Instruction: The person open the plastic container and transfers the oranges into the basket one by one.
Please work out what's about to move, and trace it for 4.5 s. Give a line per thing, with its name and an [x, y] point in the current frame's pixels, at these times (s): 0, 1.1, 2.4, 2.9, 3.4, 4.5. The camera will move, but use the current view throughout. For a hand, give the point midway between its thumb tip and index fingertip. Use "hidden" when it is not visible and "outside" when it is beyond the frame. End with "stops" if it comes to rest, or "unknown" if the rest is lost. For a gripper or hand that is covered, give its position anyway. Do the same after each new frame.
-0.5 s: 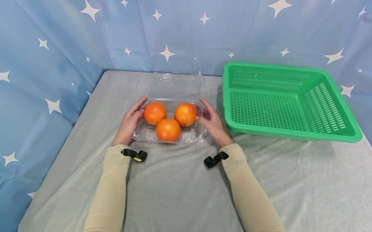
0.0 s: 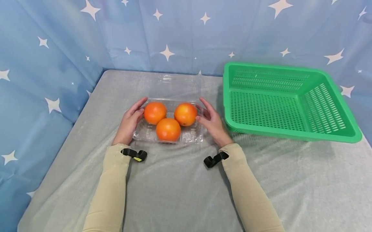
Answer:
right hand: [203, 108] [202, 108] [190, 111] [183, 118] [184, 118] [184, 114]

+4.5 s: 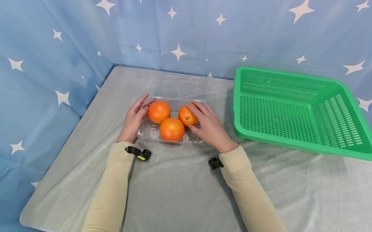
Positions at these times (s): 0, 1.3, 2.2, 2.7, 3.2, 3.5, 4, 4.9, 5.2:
orange: [188, 115] [190, 117] [191, 120] [191, 118] [191, 116] [191, 116] [193, 114] [194, 112] [197, 112]

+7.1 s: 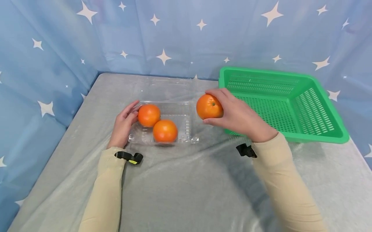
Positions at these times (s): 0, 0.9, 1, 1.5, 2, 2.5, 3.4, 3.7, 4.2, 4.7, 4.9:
orange: [210, 108] [227, 103] [228, 103] [231, 102] [235, 101] [242, 103] [262, 100] [267, 97] [273, 96] stops
right hand: [209, 109] [228, 102] [228, 103] [231, 101] [235, 100] [242, 103] [262, 98] [269, 95] [275, 92] [276, 90] [277, 90]

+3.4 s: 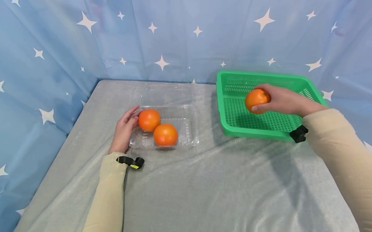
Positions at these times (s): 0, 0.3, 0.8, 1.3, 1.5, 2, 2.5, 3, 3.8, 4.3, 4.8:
orange: [257, 101] [263, 99] [268, 97] [271, 94] [271, 95] [275, 100] [276, 101] [276, 102] stops
right hand: [258, 100] [264, 96] [270, 94] [272, 91] [272, 92] [275, 97] [277, 99] [276, 99] [278, 95] [280, 92] [280, 91]

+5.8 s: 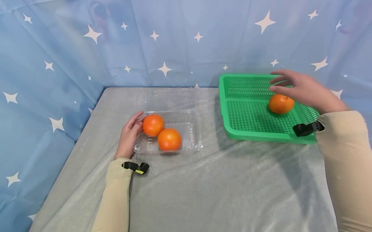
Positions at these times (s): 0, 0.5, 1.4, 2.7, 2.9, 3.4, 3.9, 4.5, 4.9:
right hand: [274, 80] [266, 86] [252, 98] [202, 120] [194, 126] [182, 135] [177, 138] [173, 140] [173, 138]

